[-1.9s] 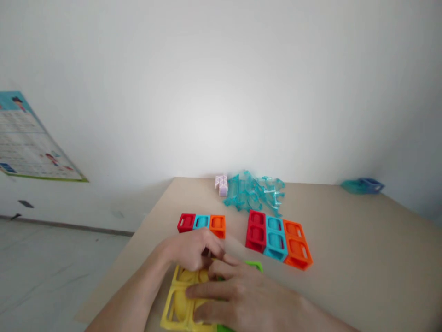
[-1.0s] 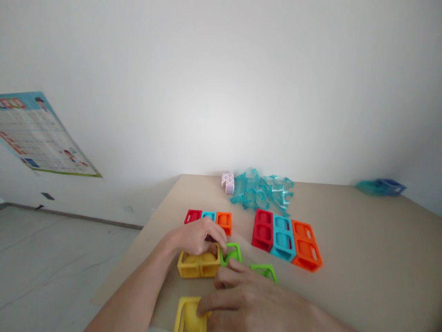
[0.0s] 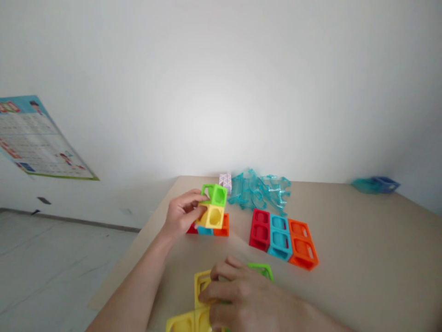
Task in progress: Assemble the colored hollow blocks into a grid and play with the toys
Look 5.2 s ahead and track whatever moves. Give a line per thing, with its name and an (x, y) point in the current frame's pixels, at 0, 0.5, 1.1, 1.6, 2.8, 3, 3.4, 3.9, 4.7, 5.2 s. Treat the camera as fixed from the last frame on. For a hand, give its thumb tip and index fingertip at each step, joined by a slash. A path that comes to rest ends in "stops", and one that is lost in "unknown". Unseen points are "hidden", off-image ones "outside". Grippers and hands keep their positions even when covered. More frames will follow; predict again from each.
green and yellow hollow block pair: (213, 206) (168, 203) (173, 220) (177, 211) (198, 214) (202, 215) (199, 214) (197, 213) stops
red, blue and orange hollow block row: (206, 228) (206, 228) (206, 228) (217, 218) (229, 212) (232, 213) (229, 213) (227, 212) (230, 213) (232, 214)
red, blue and orange hollow block row: (279, 224) (279, 224) (279, 224) (279, 224) (253, 227) (247, 229) (240, 234) (225, 234) (209, 231) (198, 225)
red, blue and orange hollow block row: (280, 243) (280, 243) (280, 243) (280, 243) (255, 245) (249, 246) (243, 256) (228, 256) (209, 253) (194, 244)
yellow hollow block: (204, 286) (217, 259) stops
green hollow block: (260, 272) (268, 263) stops
yellow hollow block: (180, 324) (193, 286) (142, 316) stops
yellow hollow block: (204, 320) (216, 291) (172, 311) stops
left hand: (205, 207)/(208, 203) (173, 204)/(170, 199) (177, 227)/(173, 215) (200, 219)/(212, 206) (206, 216)/(210, 204) (210, 217)/(215, 205) (207, 214)/(210, 203) (201, 210)/(207, 203) (197, 208)/(204, 202) (198, 215)/(206, 204)
right hand: outside/(220, 325) (223, 316)/(226, 300) (224, 316)/(228, 302) (220, 322)/(224, 297) (246, 237)/(245, 222) (238, 239)/(239, 224) (234, 242)/(240, 226) (225, 248)/(232, 223) (198, 265)/(210, 228) (190, 251)/(202, 226)

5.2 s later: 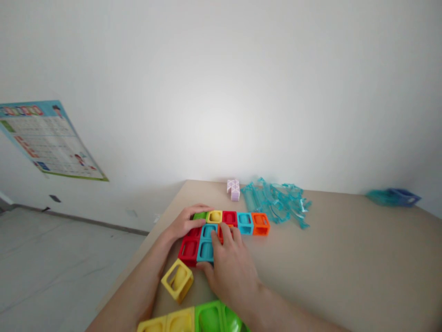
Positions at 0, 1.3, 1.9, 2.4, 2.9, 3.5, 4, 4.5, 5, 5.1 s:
red, blue and orange hollow block row: (206, 252) (209, 252) (209, 252) (209, 252) (209, 252) (209, 252) (209, 252) (209, 252) (209, 252) (202, 260)
yellow hollow block: (178, 279) (193, 276) (207, 277) (232, 284) (245, 271) (243, 249) (242, 249) (241, 244) stops
green hollow block: (268, 289) (268, 289) (240, 278) (261, 279) (266, 257) (261, 241) (259, 241) (257, 244) stops
yellow hollow block: (152, 326) (157, 321) (166, 321) (200, 320) (232, 318) (231, 284) (230, 286) (224, 291) (223, 308) (223, 308)
yellow hollow block: (181, 321) (178, 325) (188, 323) (225, 322) (254, 310) (251, 275) (250, 277) (243, 281) hidden hidden
green hollow block: (209, 317) hidden hidden hidden hidden (270, 267) (267, 264) (260, 276) (267, 266) (267, 266)
green hollow block: (235, 321) (246, 312) (258, 315) (295, 320) (302, 276) hidden hidden hidden (288, 268) (288, 268)
left hand: (208, 221)/(215, 210) (210, 225)/(220, 220) (211, 225)/(220, 220) (210, 225)/(219, 220) (208, 224)/(217, 220) (207, 225)/(216, 222) stops
right hand: (200, 259)/(211, 233) (181, 310)/(180, 290) (194, 303)/(193, 282) (230, 307)/(228, 297) (257, 314)/(247, 287) (256, 285)/(255, 245) (259, 284)/(243, 252) (246, 294)/(237, 241) (224, 318)/(199, 269) (208, 326)/(184, 271)

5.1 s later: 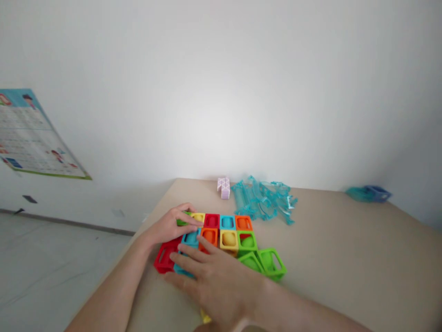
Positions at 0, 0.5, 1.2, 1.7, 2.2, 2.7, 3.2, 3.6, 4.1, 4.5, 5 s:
green and yellow hollow block pair: (191, 219) (192, 217) (184, 216) (186, 219) (175, 214) (169, 215) (170, 217) (168, 216) (167, 215) (176, 216) (183, 213)
red, blue and orange hollow block row: (227, 222) (228, 223) (229, 227) (229, 228) (214, 224) (207, 227) (207, 228) (204, 219) (204, 210) (205, 211) (216, 214)
red, blue and orange hollow block row: (192, 237) (191, 237) (192, 247) (193, 247) (178, 243) (169, 244) (171, 238) (164, 233) (170, 229) (175, 233) (184, 229)
red, blue and orange hollow block row: (184, 262) (184, 257) (189, 270) (189, 270) (193, 276) (196, 269) (197, 269) (200, 257) (209, 242) (209, 242) (217, 250)
yellow hollow block: (229, 241) (229, 241) (229, 249) (229, 250) (211, 245) (203, 247) (203, 247) (201, 237) (206, 224) (206, 224) (216, 226)
green hollow block: (247, 243) (247, 243) (248, 250) (248, 251) (230, 247) (221, 249) (221, 251) (220, 237) (221, 221) (222, 225) (231, 229)
yellow hollow block: (206, 316) hidden hidden hidden hidden hidden hidden hidden (175, 291) (175, 292) (176, 281)
yellow hollow block: hidden hidden hidden hidden (248, 300) (246, 301) (244, 302) (238, 301) (199, 284) stops
green hollow block: (251, 263) (251, 263) (257, 274) (258, 278) (247, 276) (243, 272) (243, 278) (242, 270) (221, 274) stops
green hollow block: (272, 264) (272, 264) (275, 269) (275, 270) (250, 253) (241, 251) (241, 252) (245, 251) (234, 264) (242, 267) (242, 273)
left hand: (197, 229)/(205, 225) (198, 231)/(204, 225) (214, 254)/(228, 233) (212, 239)/(227, 253) (203, 234)/(210, 248) (196, 239)/(202, 251) (199, 266)/(198, 253) (195, 275)/(200, 244) (206, 236)/(205, 226) (187, 223)/(199, 214) (179, 298)/(197, 288)
right hand: (192, 328)/(168, 273) (178, 326)/(163, 280) (181, 314)/(176, 310) (178, 320)/(175, 311) (177, 321)/(166, 291) (184, 320)/(185, 310) (237, 264)/(237, 246) (240, 295)/(253, 263) (220, 267)/(240, 264) (218, 228)/(214, 227) (226, 230)/(228, 231)

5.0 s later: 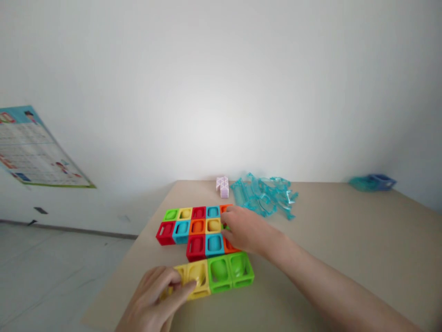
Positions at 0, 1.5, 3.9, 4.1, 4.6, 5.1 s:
yellow hollow block: (175, 280) hidden (128, 305) (125, 292) (161, 242) (163, 241)
yellow hollow block: (198, 279) (193, 270) (188, 294) stops
green hollow block: (220, 274) (214, 281) (150, 308) (150, 273) (176, 244) (178, 245)
green hollow block: (241, 269) (236, 282) stops
left hand: (179, 296)/(196, 286) (199, 303)/(211, 277) (128, 321)/(131, 309) (142, 290)/(142, 286) (164, 250)/(171, 255) (172, 268)/(184, 251)
right hand: (224, 228)/(226, 229) (202, 264)/(186, 245) (207, 262)/(197, 271) (206, 261)/(200, 268) (205, 258)/(188, 233) (210, 233)/(197, 227)

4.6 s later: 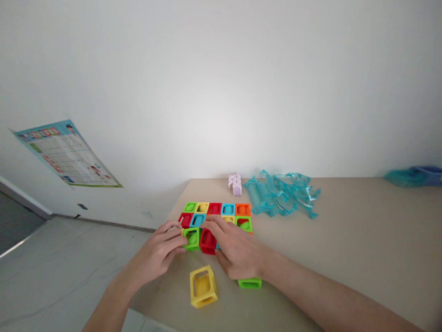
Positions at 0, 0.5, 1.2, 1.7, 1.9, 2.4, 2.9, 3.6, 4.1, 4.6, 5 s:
yellow hollow block: (203, 286) (203, 286) (206, 261) (193, 256) (193, 256) (189, 252) (187, 255) (187, 258) (190, 255) (197, 256) (196, 256)
green hollow block: (250, 280) (250, 280) (224, 274) (212, 262) (211, 263) (207, 261) (207, 262) (207, 263) (209, 264) (217, 264) (216, 264)
left hand: (181, 245)/(188, 249) (188, 261)/(199, 246) (223, 286)/(223, 282) (200, 272)/(207, 270) (200, 270)/(211, 261) (196, 268)/(201, 257) (193, 270)/(199, 255) (192, 272)/(198, 257) (193, 273)/(204, 259) (202, 272)/(213, 259) (200, 273)/(209, 259)
right hand: (219, 254)/(202, 229) (223, 231)/(210, 224) (221, 231)/(210, 225) (221, 233)/(211, 226) (220, 233)/(211, 225) (220, 234)/(211, 226) (222, 232)/(211, 226) (223, 233)/(211, 227) (216, 225)/(211, 230) stops

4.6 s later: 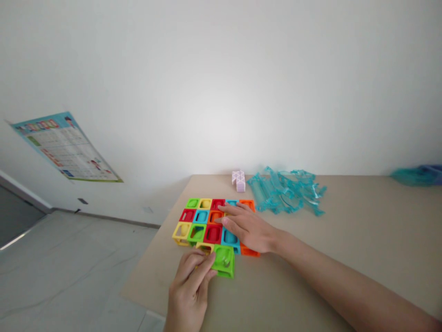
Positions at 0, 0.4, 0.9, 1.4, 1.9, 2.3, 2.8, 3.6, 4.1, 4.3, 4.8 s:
green and yellow hollow block pair: (199, 204) (199, 204) (199, 203) (195, 199) (181, 191) (191, 176) (201, 170) stops
red, blue and orange hollow block row: (232, 203) (232, 203) (232, 203) (226, 204) (208, 193) (214, 176) (223, 170) stops
red, blue and orange hollow block row: (202, 217) (202, 217) (201, 216) (195, 212) (181, 201) (192, 183) (202, 176) stops
red, blue and orange hollow block row: (231, 239) (231, 239) (230, 237) (220, 234) (199, 216) (209, 192) (219, 184) stops
yellow hollow block: hidden hidden hidden (223, 217) (204, 203) (212, 184) (221, 176) stops
green hollow block: hidden hidden hidden (239, 220) (218, 205) (223, 184) (231, 176) stops
yellow hollow block: (182, 233) (182, 233) (182, 231) (176, 225) (164, 213) (178, 192) (190, 185) stops
yellow hollow block: (204, 252) (202, 252) hidden hidden hidden hidden hidden (201, 194) stops
green hollow block: (197, 233) (197, 233) (196, 233) (189, 227) (175, 212) (188, 190) (199, 183) stops
green hollow block: (224, 260) (222, 260) (229, 260) (212, 255) (194, 232) (207, 202) (217, 192) (213, 194) stops
lilac and white snake cube puzzle: (239, 181) (239, 181) (239, 181) (239, 181) (239, 181) (239, 181) (239, 181) (239, 181) (243, 173) (243, 169) (251, 207)
left hand: (207, 268)/(220, 255) (205, 269)/(215, 255) (236, 267)/(229, 234) (214, 254)/(217, 232) (199, 232)/(198, 215) (208, 205)/(207, 193) (219, 196)/(217, 184) (248, 214)/(254, 207) (235, 201)/(239, 203) (237, 198)/(241, 201) (255, 210)/(249, 198)
right hand: (222, 221)/(213, 223) (223, 222)/(215, 223) (230, 216)/(221, 222) (250, 199)/(244, 191) (253, 203)/(245, 195) (253, 204)/(246, 196) (253, 203)/(246, 195) (261, 192)/(262, 184) (244, 182)/(245, 173) (249, 178)/(251, 167) (257, 225)/(253, 215)

